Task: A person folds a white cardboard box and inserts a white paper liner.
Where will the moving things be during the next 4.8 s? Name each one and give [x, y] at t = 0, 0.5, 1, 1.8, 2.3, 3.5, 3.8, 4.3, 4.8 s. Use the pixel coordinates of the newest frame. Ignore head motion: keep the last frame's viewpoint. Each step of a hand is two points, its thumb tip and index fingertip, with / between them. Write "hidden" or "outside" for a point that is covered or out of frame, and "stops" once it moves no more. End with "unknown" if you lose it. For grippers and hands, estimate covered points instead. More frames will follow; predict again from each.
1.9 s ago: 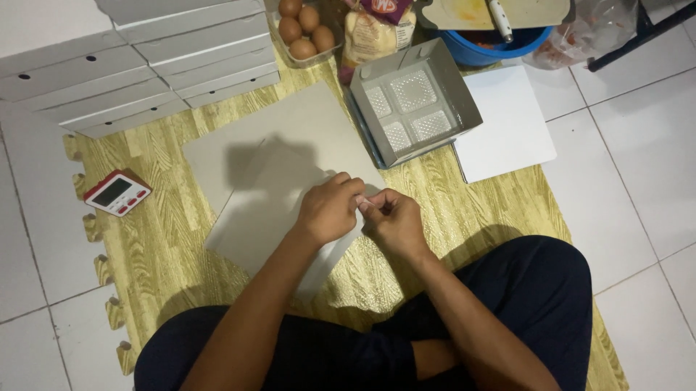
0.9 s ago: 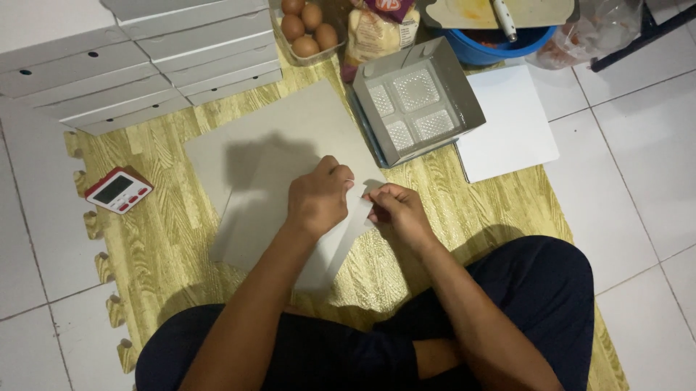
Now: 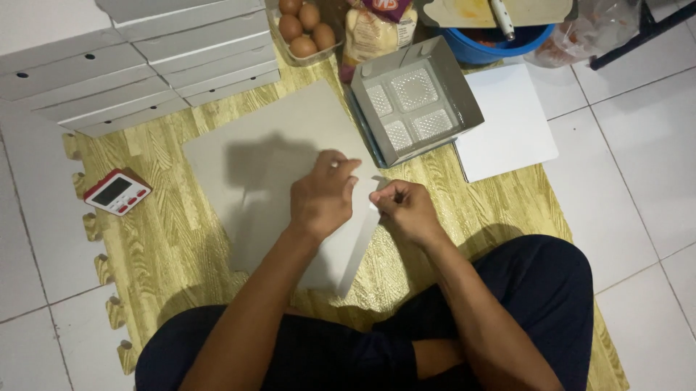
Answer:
white cardboard box blank: [304, 225] [342, 219] [357, 241] [359, 240] [356, 237] [323, 207] [307, 211] [299, 214] [296, 213]
left hand: [350, 177]/[354, 166] [310, 157]/[314, 151] [341, 171]/[356, 164] [345, 179]/[352, 163] [339, 174]/[341, 176] [348, 204]/[340, 179] [342, 216]/[334, 181] [343, 217]/[333, 172] [339, 217]/[320, 165]
right hand: [375, 198]/[377, 199] [402, 214]/[412, 205] [375, 185]/[375, 166] [374, 189]/[355, 184] [375, 190]/[376, 175] [370, 204]/[375, 199] [360, 221]/[365, 205] [358, 214]/[355, 200] [343, 236]/[341, 206]

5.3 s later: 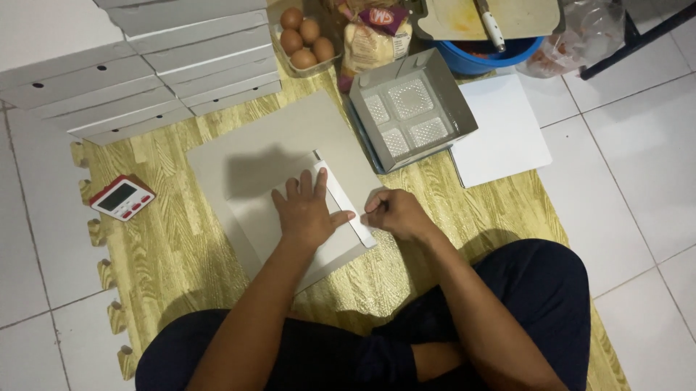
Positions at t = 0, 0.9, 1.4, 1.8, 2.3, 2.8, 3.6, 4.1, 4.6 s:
right hand: [366, 222]/[365, 214] [363, 220]/[371, 222] [353, 207]/[363, 214] [340, 187]/[347, 194] [329, 167]/[333, 171] [330, 172]/[338, 171] [363, 220]/[372, 222] [368, 232]/[373, 232] [373, 231]/[373, 228]

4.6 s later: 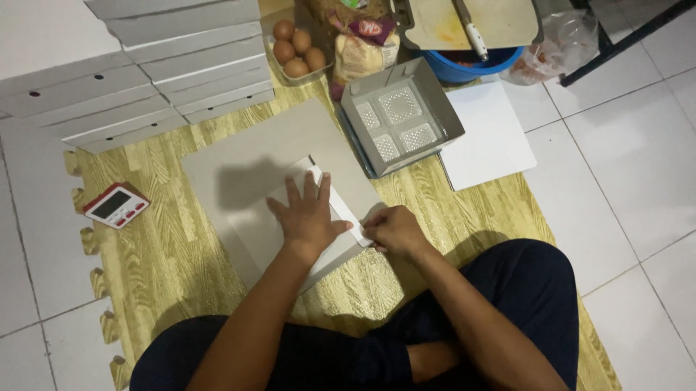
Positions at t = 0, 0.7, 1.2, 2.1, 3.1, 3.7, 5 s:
white cardboard box blank: [299, 224] [296, 223] [311, 206] [320, 233] [304, 233] [302, 232] [291, 219]
left hand: [347, 224]/[325, 177] [343, 194]/[341, 200] [257, 170]/[263, 174] [334, 216]/[324, 186] [324, 209]/[324, 190] [339, 213]/[315, 186] [330, 230]/[308, 179]
right hand: [366, 235]/[366, 232] [371, 213]/[367, 197] [367, 195]/[372, 185] [355, 220]/[357, 207] [350, 226]/[346, 216] [353, 229]/[351, 221] [331, 201]/[337, 199]

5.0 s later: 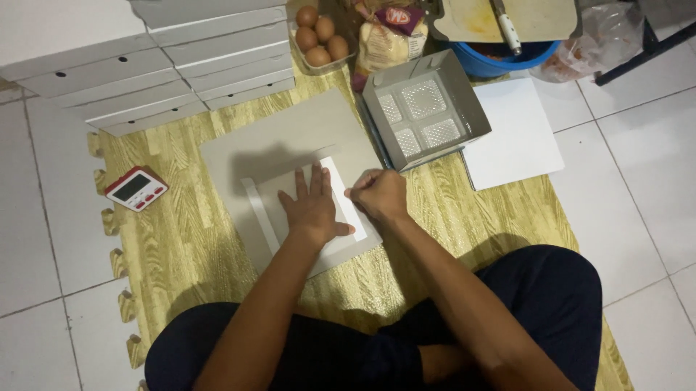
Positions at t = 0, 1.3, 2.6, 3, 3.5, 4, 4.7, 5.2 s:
white cardboard box blank: [306, 213] [306, 214] [300, 206] [300, 207] [299, 206] [300, 207] [316, 242] [324, 232]
left hand: [345, 227]/[325, 172] [349, 227]/[325, 172] [347, 211]/[329, 167] [348, 210]/[329, 167] [359, 219]/[329, 167] [359, 220]/[329, 168] [344, 189]/[344, 182] [347, 162]/[342, 177]
right hand: [348, 196]/[354, 195] [350, 199]/[357, 199] [369, 233]/[372, 225] [371, 238]/[369, 234] [368, 225]/[374, 226] [371, 230]/[378, 219] [365, 209]/[371, 185] [376, 184]/[382, 171]

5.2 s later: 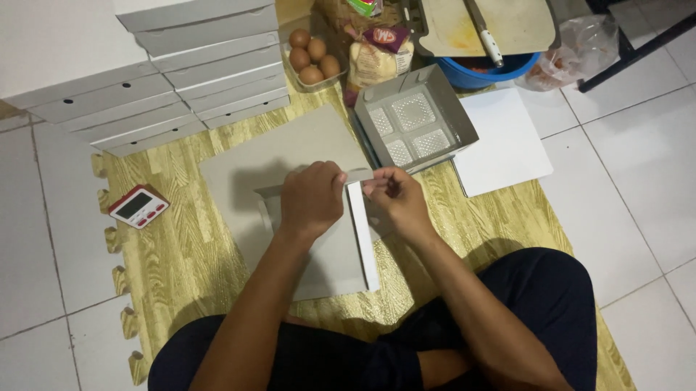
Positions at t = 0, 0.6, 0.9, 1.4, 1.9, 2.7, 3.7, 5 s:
white cardboard box blank: [321, 237] [334, 239] [344, 239] [352, 241] [352, 231] [350, 195] [345, 223] [357, 194]
left hand: [340, 169]/[336, 184] [348, 172]/[341, 183] [352, 173]/[355, 188] [353, 181]/[356, 189] [339, 192]/[338, 197] [292, 175]/[294, 151] [331, 178]/[340, 156] [282, 169]/[279, 132]
right hand: [368, 189]/[374, 177] [369, 191]/[363, 184] [365, 189]/[367, 182] [376, 188]/[373, 184] [388, 177]/[387, 174] [412, 162]/[402, 155] [375, 194]/[362, 183] [441, 156]/[422, 150]

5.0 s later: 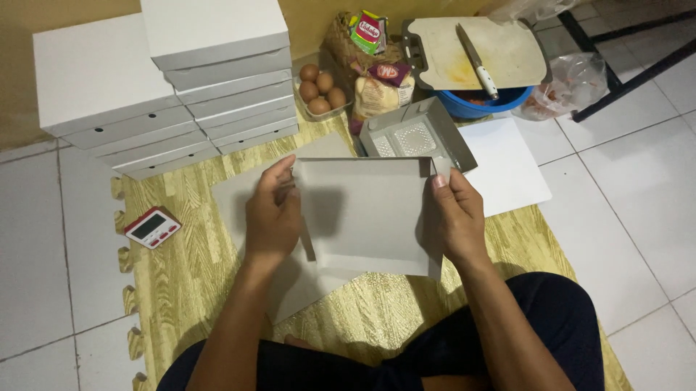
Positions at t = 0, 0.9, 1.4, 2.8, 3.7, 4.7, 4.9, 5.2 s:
white cardboard box blank: [364, 215] [343, 226] [341, 227] [340, 222] [345, 226] [347, 221] [344, 223] [341, 225]
left hand: [295, 191]/[293, 158] [344, 224]/[333, 187] [357, 222]/[346, 204] [355, 222]/[349, 219] [357, 222]/[363, 230] [358, 229]/[359, 228] [358, 234]/[360, 229] [356, 243]/[361, 228]
right hand: [442, 180]/[424, 174] [389, 215]/[382, 188] [377, 229]/[370, 208] [382, 227]/[379, 221] [373, 234]/[371, 227] [367, 239]/[364, 235] [366, 241]/[363, 238] [352, 256]/[361, 232]

